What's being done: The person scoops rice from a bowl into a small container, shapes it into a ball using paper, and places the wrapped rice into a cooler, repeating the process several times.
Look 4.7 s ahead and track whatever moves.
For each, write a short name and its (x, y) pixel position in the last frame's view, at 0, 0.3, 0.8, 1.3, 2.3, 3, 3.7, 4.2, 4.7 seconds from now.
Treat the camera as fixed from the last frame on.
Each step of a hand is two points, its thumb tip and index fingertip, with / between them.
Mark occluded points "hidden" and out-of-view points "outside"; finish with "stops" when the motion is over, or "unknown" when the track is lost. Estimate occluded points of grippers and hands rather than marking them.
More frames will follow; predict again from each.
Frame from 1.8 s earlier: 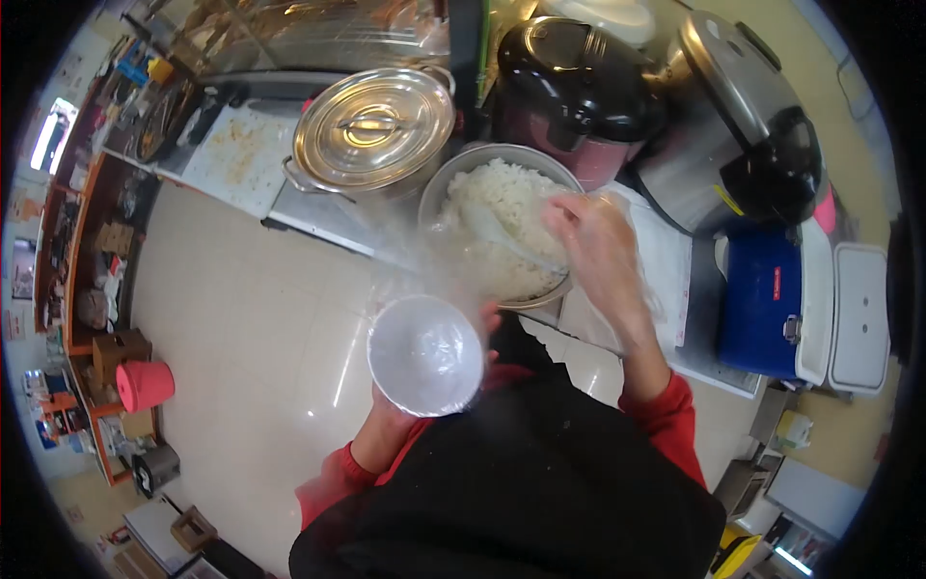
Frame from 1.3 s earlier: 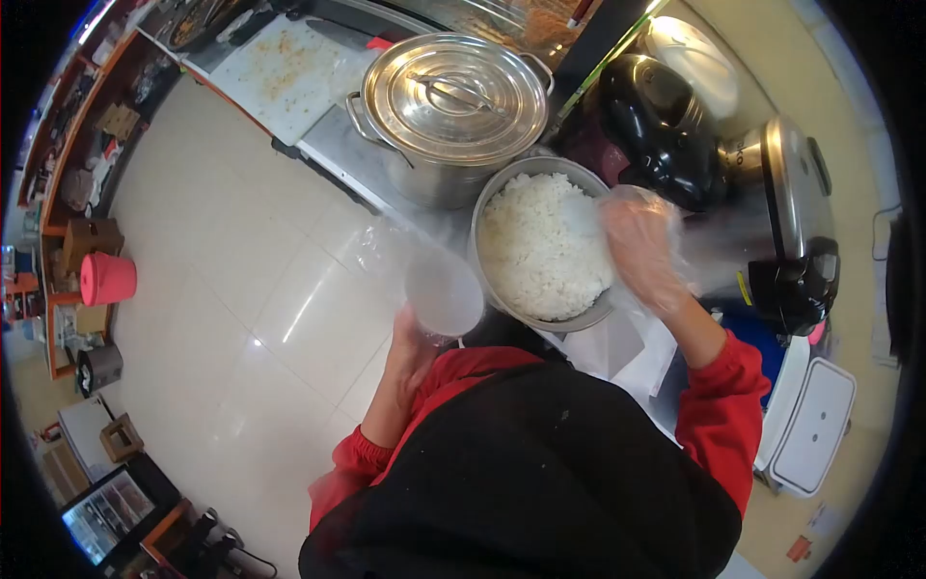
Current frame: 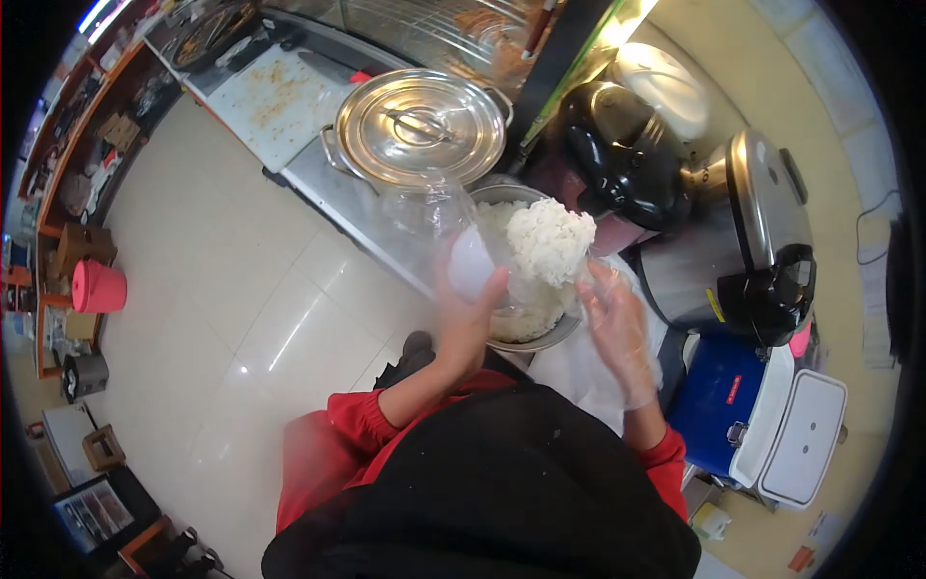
small white plastic bowl: (472, 265) (512, 273) (451, 271) (411, 304) (523, 267) (515, 241) (491, 244) (426, 292) (614, 425)
white rice paddle: (561, 249) (537, 278) (558, 230) (552, 246) (542, 273) (549, 246) (520, 214) (500, 244) (484, 267)
left hand: (501, 272)/(460, 238) (508, 243)/(520, 239) (392, 245)/(446, 236) (360, 298)/(398, 280) (512, 247)/(523, 240) (471, 212)/(519, 212) (454, 211)/(498, 209) (350, 253)/(429, 240) (589, 407)/(600, 378)
right hand: (584, 286)/(590, 262) (562, 346)/(562, 289) (600, 264)/(594, 248) (513, 246)/(523, 244) (558, 344)/(567, 289) (576, 312)/(579, 263) (562, 261)/(542, 243) (494, 276)/(499, 235) (637, 424)/(623, 401)

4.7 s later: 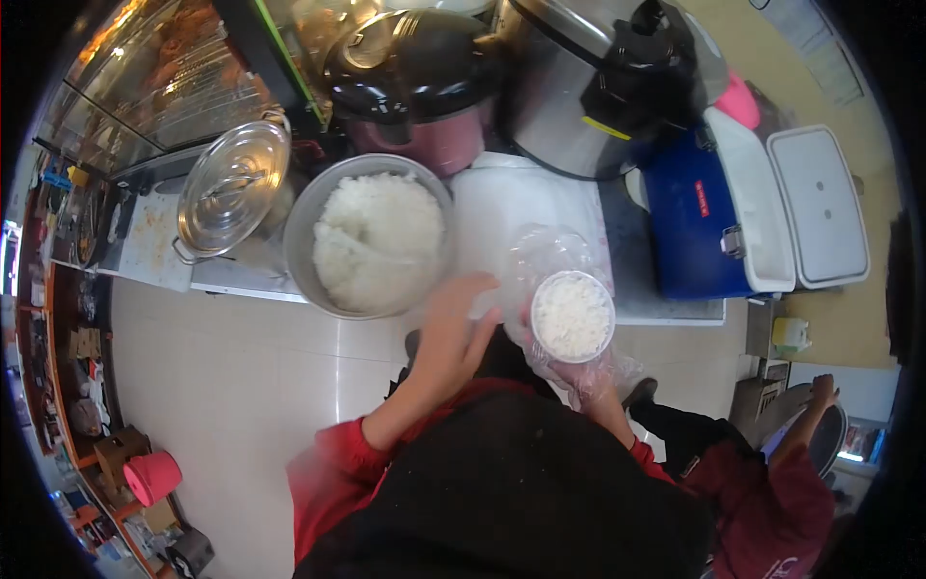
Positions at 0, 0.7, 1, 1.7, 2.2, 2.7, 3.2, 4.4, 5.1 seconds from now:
small white plastic bowl: (572, 316) (552, 243) (548, 232) (629, 223) stops
white paper wrapper with rice ball: (521, 232) (521, 232) (521, 232) (521, 232) (537, 252) (541, 269) (545, 264) (518, 261) (537, 277)
left hand: (499, 318)/(491, 282) (544, 302)/(504, 252) (552, 305)/(504, 250) (509, 308)/(516, 296) (500, 297)/(510, 281) (486, 310)/(494, 298) (519, 273)/(515, 260) (490, 208)/(481, 201) (573, 299)/(560, 257)
right hand: (592, 301)/(555, 287) (529, 245)/(536, 224) (534, 221)/(540, 215) (616, 275)/(619, 240) (610, 299)/(610, 277) (625, 298)/(622, 292) (604, 256)/(608, 230) (566, 226)/(562, 205) (562, 237)/(560, 231)

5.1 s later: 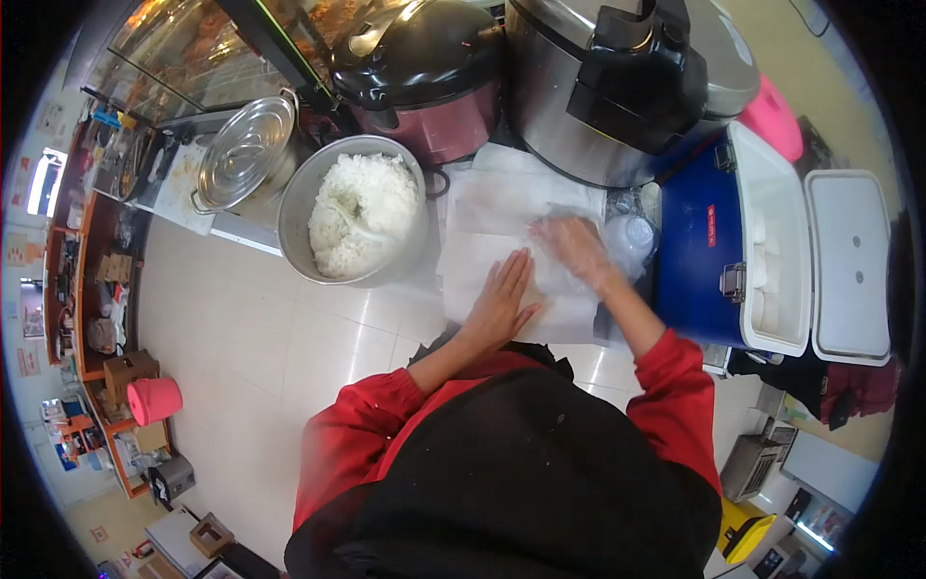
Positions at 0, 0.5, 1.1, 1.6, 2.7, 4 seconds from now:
white paper wrapper with rice ball: (521, 278) (523, 288) (533, 264) (533, 258) (526, 245) (788, 287)
left hand: (537, 307)/(529, 261) (516, 293)/(527, 264) (501, 267)/(500, 251) (502, 251)/(505, 234) (505, 284)/(512, 258) (534, 279)/(531, 245)
right hand: (540, 240)/(542, 234) (537, 295)/(537, 264) (568, 274)/(565, 268) (562, 262)/(568, 249) (525, 232)/(550, 230) (724, 279)/(731, 248)

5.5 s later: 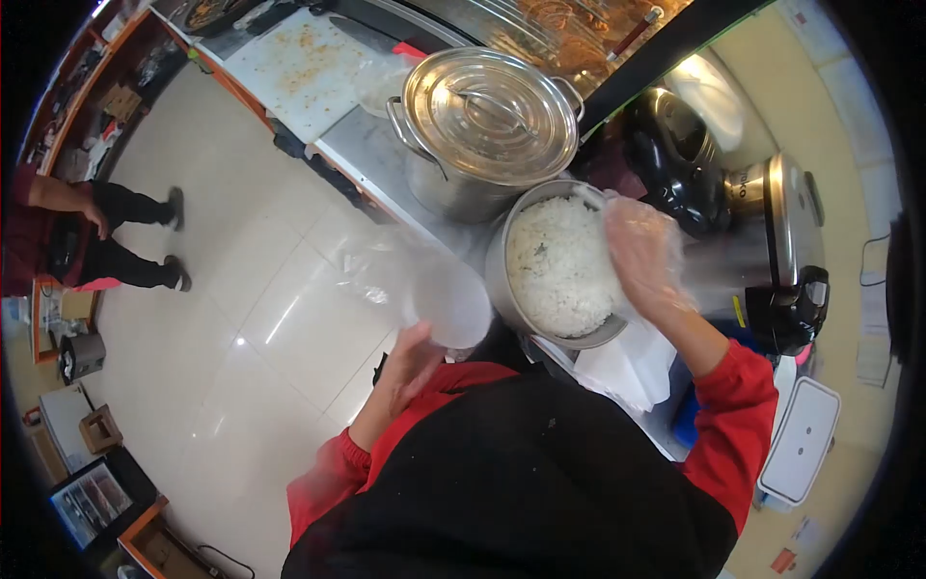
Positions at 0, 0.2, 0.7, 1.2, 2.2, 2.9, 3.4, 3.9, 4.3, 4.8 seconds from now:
small white plastic bowl: (450, 304) (472, 286) (477, 290) (463, 273) (578, 268) (475, 287) (489, 260) (565, 255) (591, 261) (586, 260)
white rice paddle: (593, 200) (581, 218) (554, 257) (572, 286) (659, 280) (545, 277) (553, 303) (589, 275) (635, 276) (619, 290)
left hand: (423, 325)/(443, 297) (451, 292)/(469, 275) (459, 292)/(476, 280) (493, 304)/(463, 257) (586, 247)/(597, 248) (446, 282)/(473, 265) (501, 286)/(480, 248) (599, 273)/(577, 234) (594, 218)/(619, 241) (582, 208)/(626, 232)
right hand: (617, 239)/(617, 231) (586, 223)/(588, 225) (565, 265)/(574, 262) (597, 297)/(592, 290) (690, 345)/(694, 314) (567, 283)/(565, 281) (591, 310)/(580, 311) (600, 341)/(618, 294) (644, 357)/(661, 310) (654, 360)/(654, 314)

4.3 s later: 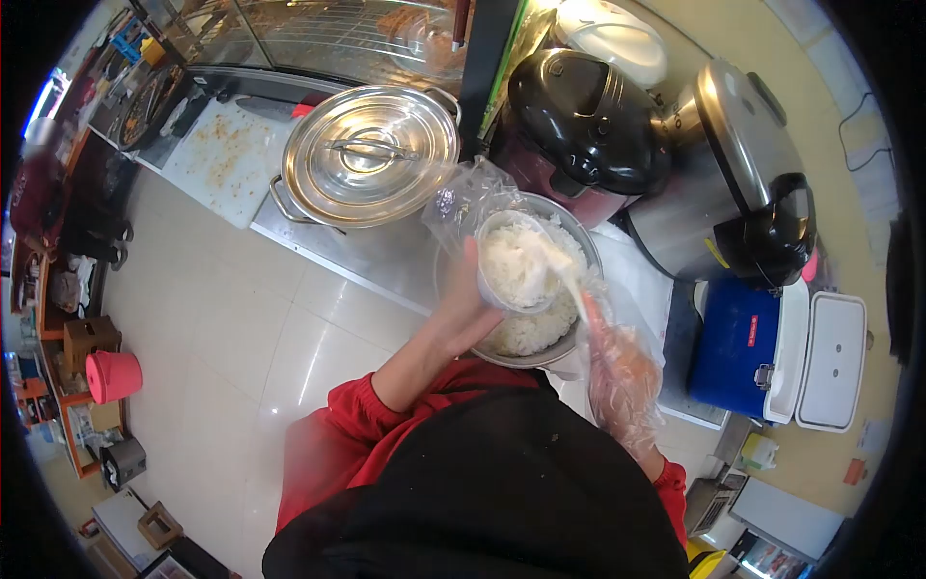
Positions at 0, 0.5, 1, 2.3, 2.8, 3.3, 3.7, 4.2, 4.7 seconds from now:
small white plastic bowl: (517, 261) (503, 270) (494, 274) (483, 340) (674, 413) (727, 390) (724, 403) (724, 398) (675, 345)
white rice paddle: (558, 265) (545, 284) (548, 274) hidden (520, 279) stops
white paper wrapper with rice ball: (631, 297) (631, 297) (631, 297) (631, 297) (631, 297) (650, 328) (620, 324) (622, 333) (631, 348)
left hand: (467, 229)/(525, 235) (442, 227)/(520, 226) (434, 239)/(510, 235) (433, 332)/(459, 288) (529, 370)/(547, 338) (648, 360)/(664, 326) (591, 329)/(585, 276) (587, 321)/(588, 303) (572, 377)/(585, 381)
right hand: (588, 350)/(585, 297) (603, 349)/(577, 304) (599, 299)/(588, 288) (532, 319)/(498, 292) (692, 416)/(685, 376) (738, 391)/(728, 364) (734, 401)/(720, 380) (736, 397)/(722, 373) (660, 340)/(670, 318)

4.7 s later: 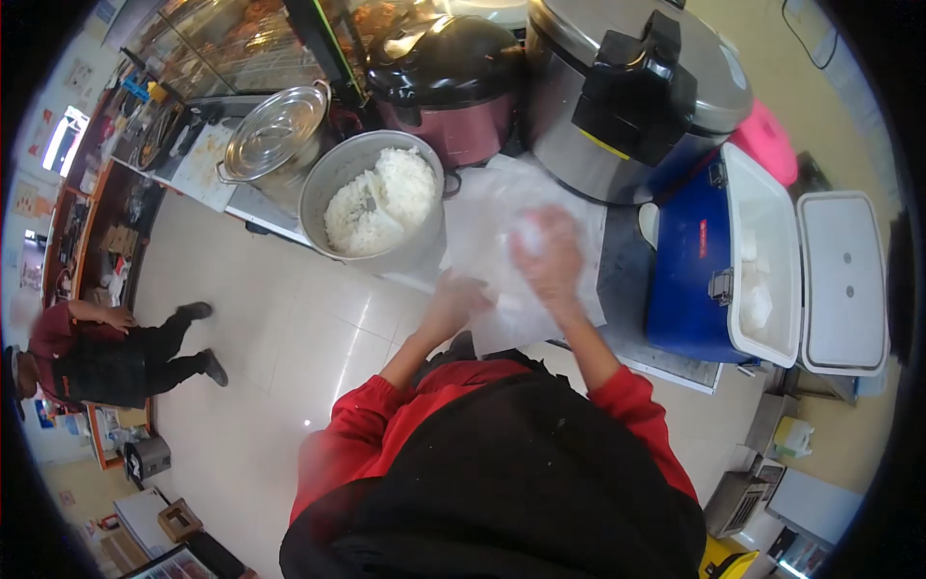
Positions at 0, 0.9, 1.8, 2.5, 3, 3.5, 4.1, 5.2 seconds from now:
small white plastic bowl: (535, 236) (580, 241) (619, 254) stops
white paper wrapper with rice ball: (514, 261) (513, 263) (521, 277) (519, 268) (519, 278) (523, 290) (522, 291) (528, 280)
left hand: (471, 308)/(482, 310) (473, 317)/(487, 311) (461, 297)/(463, 298) (533, 328)/(534, 283) (526, 327)/(525, 282) (515, 320)/(521, 289) (486, 302)/(494, 291) (500, 287)/(505, 276)
right hand: (528, 238)/(540, 215) (605, 223)/(590, 216) (587, 313)/(586, 310) (530, 238)/(534, 217) (538, 243)/(542, 234) (538, 306)/(530, 284) (560, 323)/(557, 307) (553, 308)/(556, 286)

